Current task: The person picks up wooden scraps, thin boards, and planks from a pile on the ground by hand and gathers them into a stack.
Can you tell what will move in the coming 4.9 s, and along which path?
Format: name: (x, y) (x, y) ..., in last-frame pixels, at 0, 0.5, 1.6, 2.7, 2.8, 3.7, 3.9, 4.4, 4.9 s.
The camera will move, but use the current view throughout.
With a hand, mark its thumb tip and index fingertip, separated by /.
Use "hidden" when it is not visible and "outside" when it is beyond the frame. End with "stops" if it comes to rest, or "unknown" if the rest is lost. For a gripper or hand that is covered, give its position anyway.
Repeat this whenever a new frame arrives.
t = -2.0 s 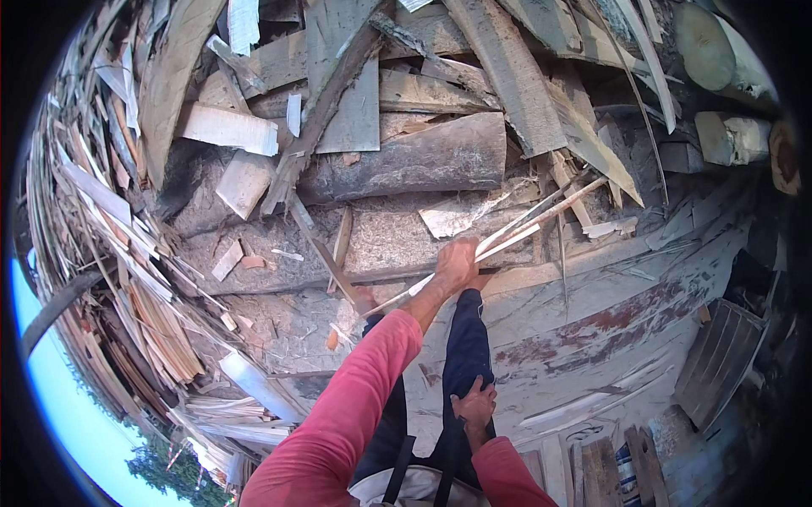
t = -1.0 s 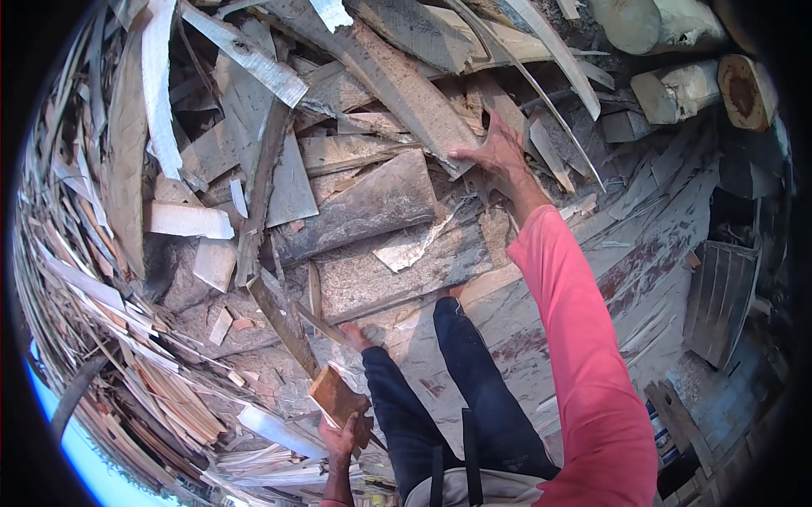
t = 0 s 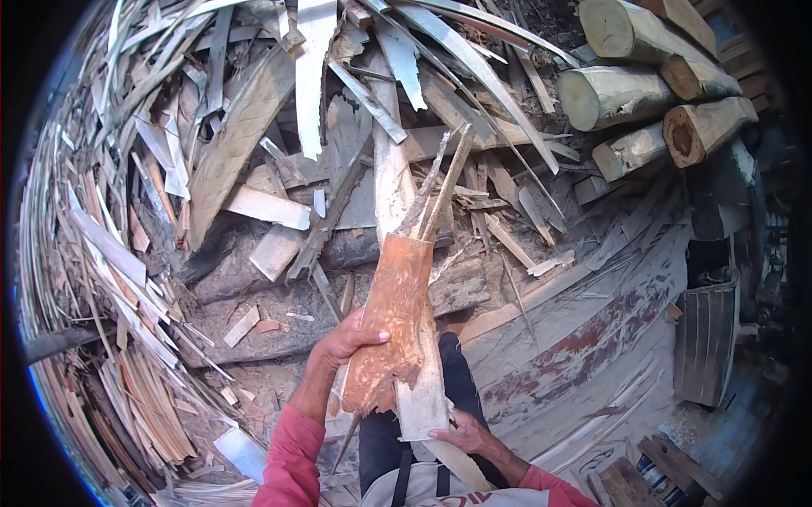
bunch of thin sticks with orange bark slab: (396, 304) (266, 370) (120, 415) hidden hidden hidden hidden hidden hidden
long pale sawdust-covered plank: (396, 209) (273, 349) (57, 367) hidden hidden hidden hidden hidden hidden
thin yellowish pointed board: (457, 464) (346, 406) (176, 459) hidden hidden hidden hidden hidden hidden
short white board: (269, 207) (269, 207) (269, 207) (269, 207) (269, 207) (184, 377) (104, 333) (103, 295) (106, 263)
left hand: (388, 337)/(394, 309) (260, 396)/(272, 367) (126, 429)/(124, 412) (270, 241)/(280, 244) (267, 212)/(278, 218) (186, 422)/(195, 430) (111, 376)/(109, 382) (203, 290)/(204, 291) (192, 241)/(177, 250)
right hand: (432, 433)/(431, 411) (341, 400)/(344, 391) (316, 425)/(328, 408) (360, 382)/(410, 364) (359, 382)/(406, 361) (341, 347)/(382, 319) (327, 350)/(361, 316) (345, 374)/(384, 348) (304, 300)/(316, 279)

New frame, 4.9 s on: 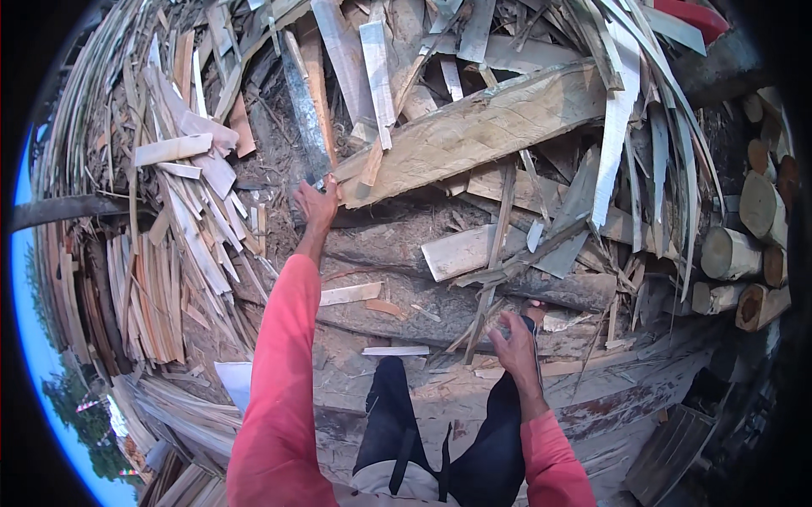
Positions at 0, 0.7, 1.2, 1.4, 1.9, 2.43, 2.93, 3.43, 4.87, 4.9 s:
wide thick tan slab: (467, 132) (480, 101) (515, 218) (475, 253) (267, 186) (175, 142) stops
dark bark-edged strip: (527, 256) (527, 256) (527, 256) (527, 256) (527, 256) (527, 256) (527, 256) (544, 223) (318, 389) (309, 382)
long thin flexible wood strip: (497, 247) (497, 247) (497, 247) (497, 247) (497, 247) (497, 247) (497, 247) (475, 217) (339, 271) (331, 270)
left hand: (333, 183)/(301, 182) (332, 156)/(308, 157) (416, 343)/(408, 340) (381, 387)/(376, 383) (290, 413)/(293, 392) (285, 320)/(283, 318) (479, 328)/(463, 306) (479, 254)/(467, 236) (284, 487)/(277, 477) (287, 489)/(280, 479)
right hand: (490, 331)/(504, 312) (495, 105)/(488, 116) (464, 320)/(467, 310) (453, 329)/(456, 315) (222, 368)/(228, 335) (416, 392)/(434, 378) (501, 335)/(506, 329) (524, 324)/(525, 316) (320, 362)/(313, 360) (307, 368)/(299, 363)

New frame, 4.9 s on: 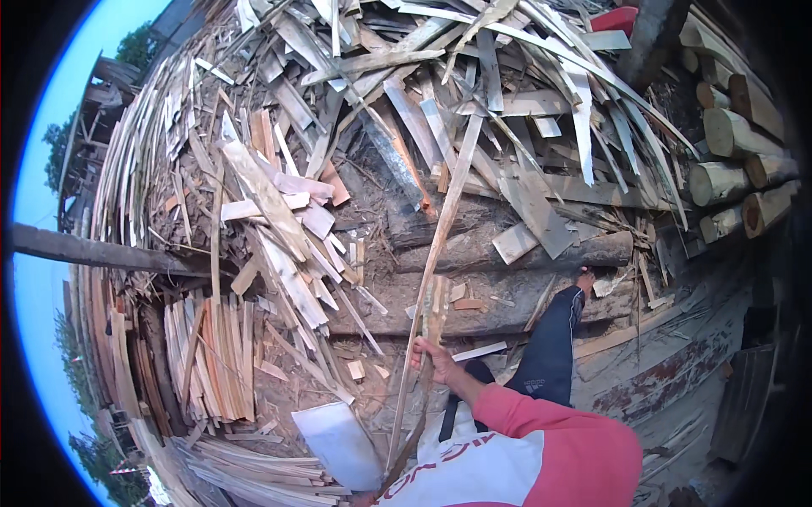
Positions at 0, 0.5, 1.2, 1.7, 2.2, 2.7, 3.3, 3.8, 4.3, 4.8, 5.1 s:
dark bark-edged strip: (429, 349) (360, 284) (454, 183) (150, 329) (272, 298) (209, 379) (229, 392) (208, 422) (218, 314) (372, 320) (355, 329)
long thin flexible wood strip: (431, 266) (346, 314) (265, 331) (182, 418) (227, 371) (240, 402) (212, 386) (200, 409) (286, 365) (366, 361) (366, 359)
left hand: (393, 497)/(384, 490) (381, 404)/(378, 396) (278, 439)/(276, 447) (225, 437)/(238, 447) (180, 397)/(209, 394) (181, 401)/(188, 381) (114, 449)/(123, 402) unknown
right hand: (429, 332)/(417, 338) (349, 332)/(353, 335) (393, 302)/(389, 274) (238, 291)/(223, 275) (309, 364)/(312, 361) (331, 341)/(309, 334) (347, 384)/(322, 343) (321, 412)/(296, 358) (299, 393)/(304, 381) (373, 376)/(380, 376) (385, 385)/(387, 366)

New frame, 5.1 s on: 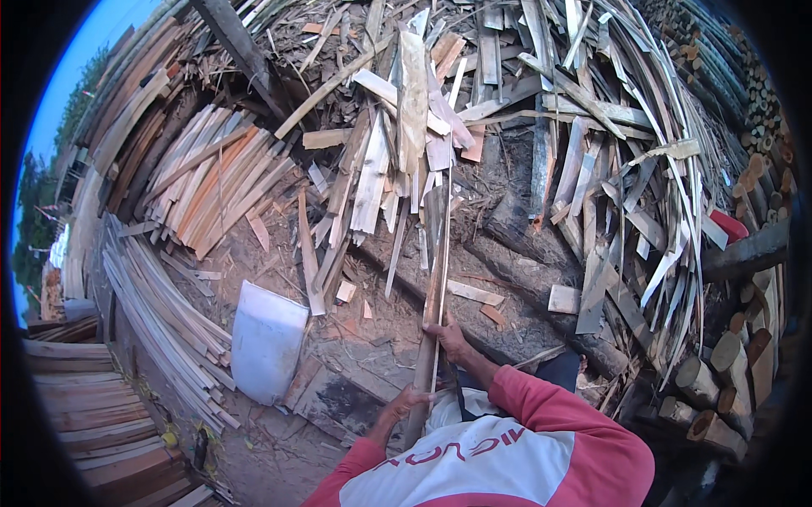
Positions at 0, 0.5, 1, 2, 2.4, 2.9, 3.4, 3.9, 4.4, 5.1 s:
dark bark-edged strip: (435, 260) (461, 163) (471, 96) (521, 76) (633, 136) (537, 143) (484, 136) (455, 183) hidden hidden
long thin flexible wood strip: (435, 292) (457, 233) (482, 179) (520, 213) (559, 254) (518, 235) (475, 228) (448, 273) (424, 111) hidden
left hand: (435, 399)/(436, 386) (430, 377)/(440, 352) (398, 299)/(437, 280) (464, 281)/(494, 286) (436, 328)/(468, 338) (445, 395)/(438, 368) (424, 395)/(410, 376) (403, 432)/(399, 423) (423, 201)/(400, 193) (383, 408)/(382, 415)
right hand: (425, 325)/(432, 311) (441, 271)/(445, 258) (459, 233)/(448, 231) (501, 250)/(487, 242) (595, 229)/(581, 209) (530, 215)/(511, 207) (469, 204)/(473, 188) (432, 288)/(434, 276) (485, 160)/(502, 149) (552, 343)/(555, 345)

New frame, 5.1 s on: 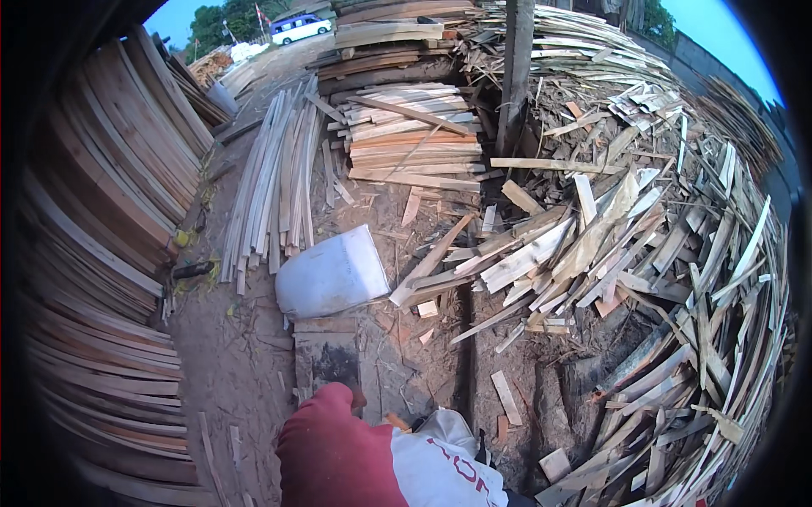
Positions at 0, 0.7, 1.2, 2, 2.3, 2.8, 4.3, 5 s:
long grey tapered board: hidden (582, 476) (582, 476) (556, 506) (578, 497) outside (573, 462) (491, 395)
left hand: (362, 404)/(355, 407) (473, 430)/(479, 429) (440, 425)/(436, 422) (533, 488)/(534, 486) (571, 480)/(574, 476) (553, 477)/(554, 476) (595, 249)/(588, 239) (336, 401)/(334, 399)
right hand: (518, 482)/(517, 486) outside outside outside outside outside (529, 454)/(527, 451) (462, 402)/(460, 400)

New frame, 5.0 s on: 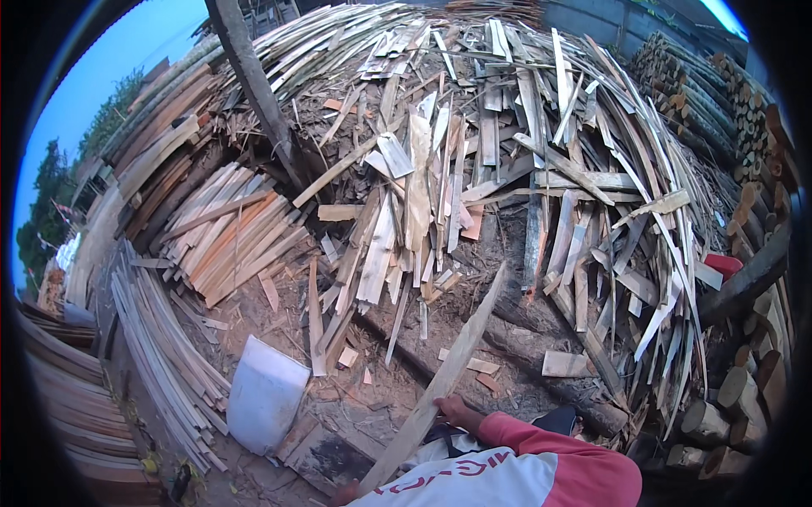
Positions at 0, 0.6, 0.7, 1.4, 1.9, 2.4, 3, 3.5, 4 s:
long grey tapered board: (444, 378) (557, 66) hidden hidden hidden hidden hidden hidden hidden
white board with jagged edge: (566, 365) (566, 365) (566, 365) (566, 365) (569, 380) (583, 403) (615, 400) (621, 394) (629, 392)
long pale tapered plank: (632, 351) (632, 351) (632, 351) (632, 351) (632, 351) (624, 368) (655, 397) (644, 395) (642, 397)
narrow pinkish-tan plank: (583, 297) (583, 297) (583, 297) (583, 297) (583, 297) (583, 297) (583, 297) (577, 296) (538, 314)
left hand: (356, 480)/(354, 479) (501, 213)/(512, 210) (537, 237)/(543, 242) (491, 403)/(484, 400) (544, 380)/(535, 378) (554, 354)/(571, 337) (591, 399)/(590, 398) (571, 313)/(560, 315) (489, 382)/(489, 380)
right hand: (434, 399)/(432, 398) (576, 190)/(574, 172) (591, 290)/(592, 272) (550, 455)/(568, 457) (561, 455)/(573, 455) (563, 416)/(558, 413) (573, 419)/(573, 413) (586, 417)/(585, 417) (581, 417)/(581, 415)

